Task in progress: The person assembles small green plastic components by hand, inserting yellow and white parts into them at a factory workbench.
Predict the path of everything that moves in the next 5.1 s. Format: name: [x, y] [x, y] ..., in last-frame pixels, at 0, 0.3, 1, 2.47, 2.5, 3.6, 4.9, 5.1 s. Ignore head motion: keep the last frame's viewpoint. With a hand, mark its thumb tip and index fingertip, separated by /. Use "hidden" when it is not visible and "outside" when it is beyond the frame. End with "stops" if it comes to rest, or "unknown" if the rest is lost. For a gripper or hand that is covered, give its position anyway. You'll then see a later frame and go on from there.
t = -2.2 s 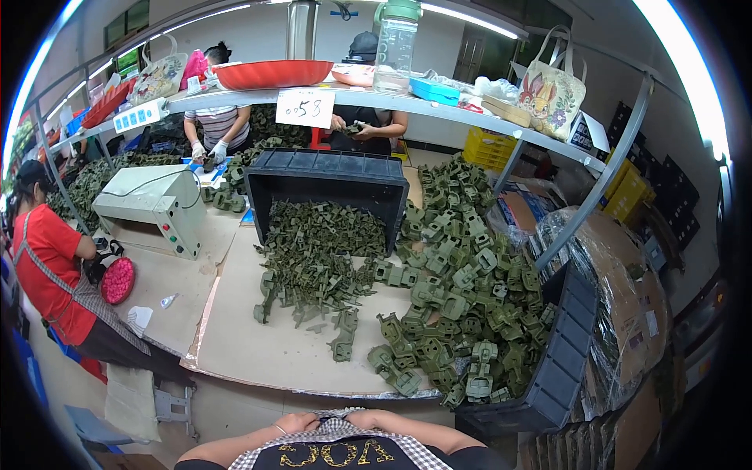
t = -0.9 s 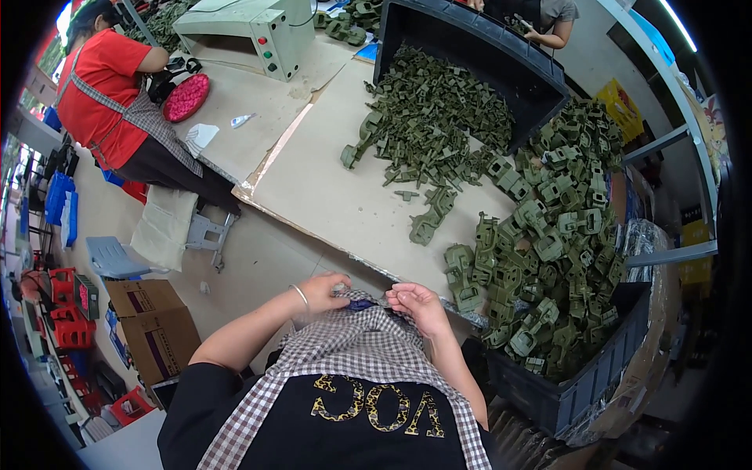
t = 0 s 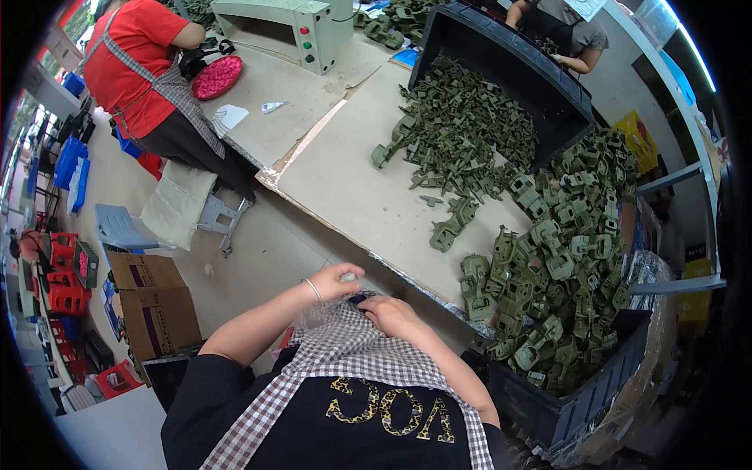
left hand: [357, 283]/[361, 274] [341, 268]/[353, 250] [392, 254]/[404, 245] [443, 263]/[446, 243] [444, 264]/[446, 245] [439, 252]/[447, 245] [430, 250]/[431, 243] [428, 241]/[428, 236]
right hand: [369, 313]/[363, 305] [397, 297]/[394, 289] [399, 267]/[402, 260] [452, 241]/[458, 224] [451, 242]/[456, 225] [423, 257]/[453, 228] [437, 241]/[475, 214] [432, 246]/[469, 217]

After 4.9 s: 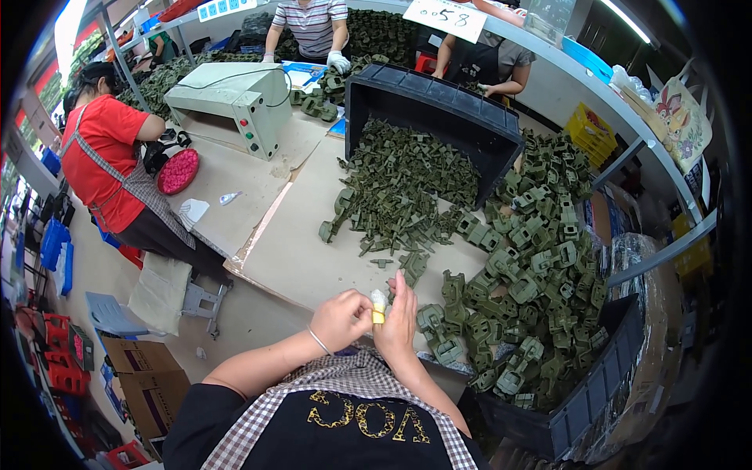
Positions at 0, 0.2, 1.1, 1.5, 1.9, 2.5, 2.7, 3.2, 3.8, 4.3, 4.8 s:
left hand: [368, 313]/[368, 306] [366, 305]/[365, 301] [369, 318]/[367, 312] [375, 323]/[387, 317] [384, 338]/[388, 325] [373, 334]/[376, 329] [337, 370]/[338, 367] [352, 369]/[355, 363] [356, 371]/[359, 365] [339, 373]/[344, 367] [351, 327]/[367, 328]
right hand: [375, 304]/[402, 273] [370, 309]/[396, 277] [376, 314]/[395, 284] [371, 315]/[390, 290] [391, 310]/[390, 291] [411, 314]/[406, 301] [401, 370]/[402, 357] [401, 368]/[398, 360] [398, 367]/[397, 361] [400, 370]/[397, 363] [381, 355]/[377, 344]

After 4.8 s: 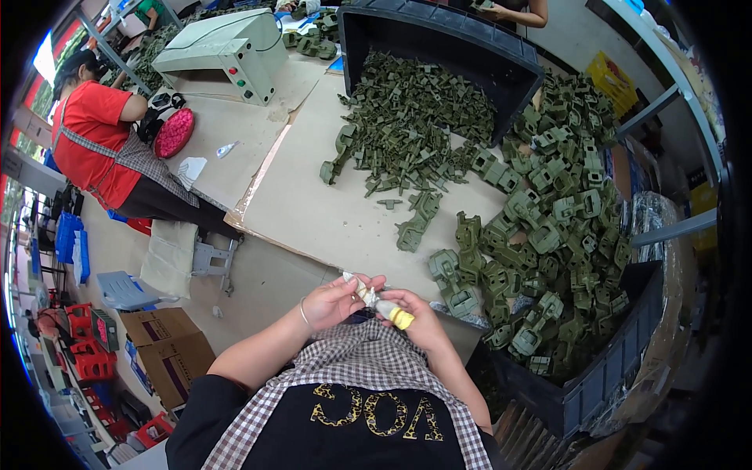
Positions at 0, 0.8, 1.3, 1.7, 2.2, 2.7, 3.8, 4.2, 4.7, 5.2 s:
left hand: [353, 278]/[370, 280] [379, 284]/[385, 276] [378, 281]/[377, 278] [372, 283]/[367, 269] [372, 287]/[382, 268] [373, 292]/[386, 277] [375, 254]/[408, 248] [379, 253]/[384, 231] [380, 260]/[377, 222] [367, 260]/[376, 246]
right hand: [386, 310]/[383, 297] [394, 295]/[397, 281] [392, 293]/[399, 272] [397, 286]/[400, 276] [384, 302]/[384, 290] [380, 306]/[382, 295] [384, 283]/[383, 267] [374, 305]/[369, 294] [375, 293]/[379, 280] [369, 311]/[363, 292]

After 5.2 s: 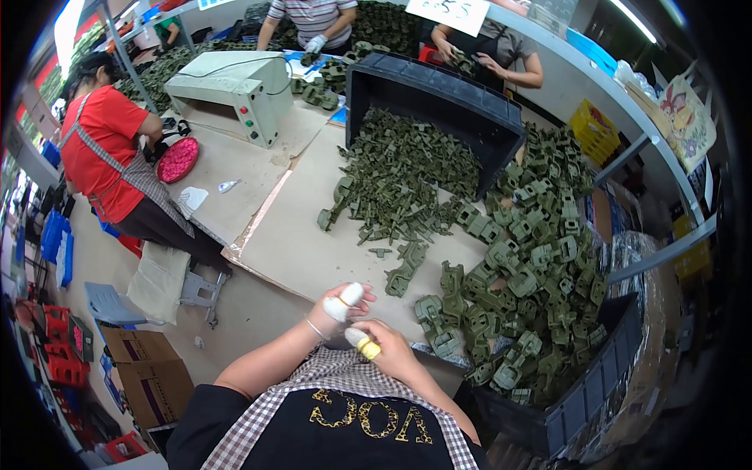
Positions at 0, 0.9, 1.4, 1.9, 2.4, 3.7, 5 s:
green plastic toy vehicle chassis: [336, 203] [336, 203] [336, 203] [336, 203] [336, 203] [336, 203] [293, 244]
left hand: [360, 300]/[369, 288] [283, 355]/[293, 343] [293, 363]/[307, 357] [304, 364]/[319, 358] [310, 355]/[323, 350] [330, 235]/[318, 215] [278, 228]/[307, 239]
right hand: [361, 345]/[356, 328] [364, 358]/[361, 347] [351, 388]/[346, 375] [343, 368]/[339, 360] [353, 356]/[351, 346] [391, 291]/[413, 279] [389, 265]/[386, 254]

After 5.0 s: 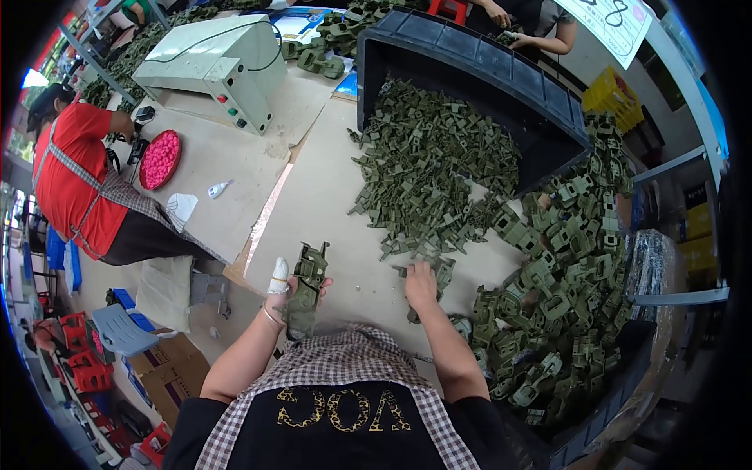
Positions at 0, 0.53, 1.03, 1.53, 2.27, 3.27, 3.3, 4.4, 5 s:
green plastic toy vehicle chassis: [305, 290] [326, 307] [336, 315] [351, 327] [362, 344] [352, 327] [348, 323] [334, 261] [394, 298]
small green plastic part: hidden [355, 287] [364, 300] hidden hidden hidden hidden hidden hidden
left hand: [283, 262]/[319, 269] [311, 280]/[341, 281] [341, 324]/[346, 279] [353, 347]/[361, 292] [355, 357]/[364, 319] [349, 333]/[358, 320] [346, 323]/[356, 310] [311, 286]/[334, 278] [365, 347]/[350, 289]
right hand: [413, 276]/[410, 263] [375, 308]/[366, 295] [385, 321]/[372, 309] [378, 329]/[382, 310] [386, 340]/[381, 320] [378, 324]/[370, 311] [375, 316]/[369, 306] [362, 325]/[349, 312] [363, 337]/[365, 319]

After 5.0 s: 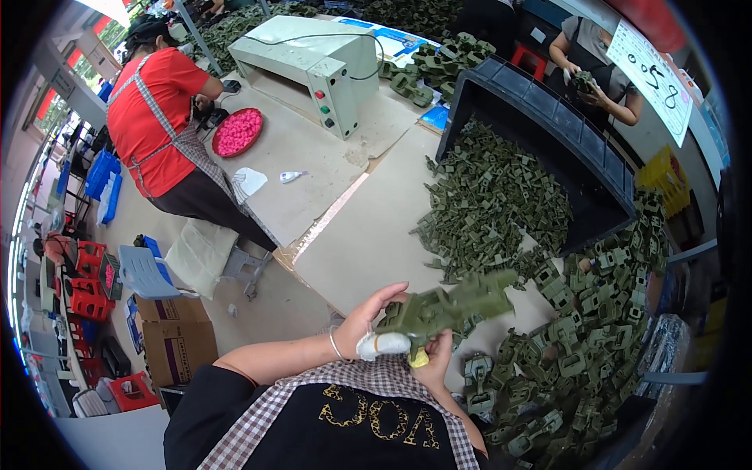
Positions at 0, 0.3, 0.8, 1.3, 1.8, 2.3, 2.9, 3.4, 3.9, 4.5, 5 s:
green plastic toy vehicle chassis: [447, 309] [455, 341] [462, 336] [404, 293] [374, 278] [392, 286] [395, 292] [396, 290] [397, 288] [386, 284] [397, 331]
green plastic toy vehicle body shell: [483, 316] [483, 316] [483, 316] [483, 316] [470, 317] [433, 291] [425, 291] [418, 288] [418, 285] [411, 278] [431, 334]
left hand: [404, 349]/[408, 292] [409, 366]/[424, 312] [420, 361]/[431, 312] [390, 320]/[400, 277] [360, 268]/[384, 263] [385, 286]/[410, 269] [389, 273]/[407, 271] [396, 281]/[404, 275] [397, 280]/[404, 270] [388, 280]/[406, 273] [393, 317]/[402, 306]
right hand: [401, 342]/[409, 326] [399, 342]/[408, 321] [400, 342]/[408, 321] [394, 332]/[395, 324] [441, 336]/[474, 332] [396, 344]/[436, 304] [399, 337]/[433, 299] [398, 333]/[429, 297] [399, 329]/[428, 294] [410, 330]/[444, 300] [411, 347]/[420, 314]

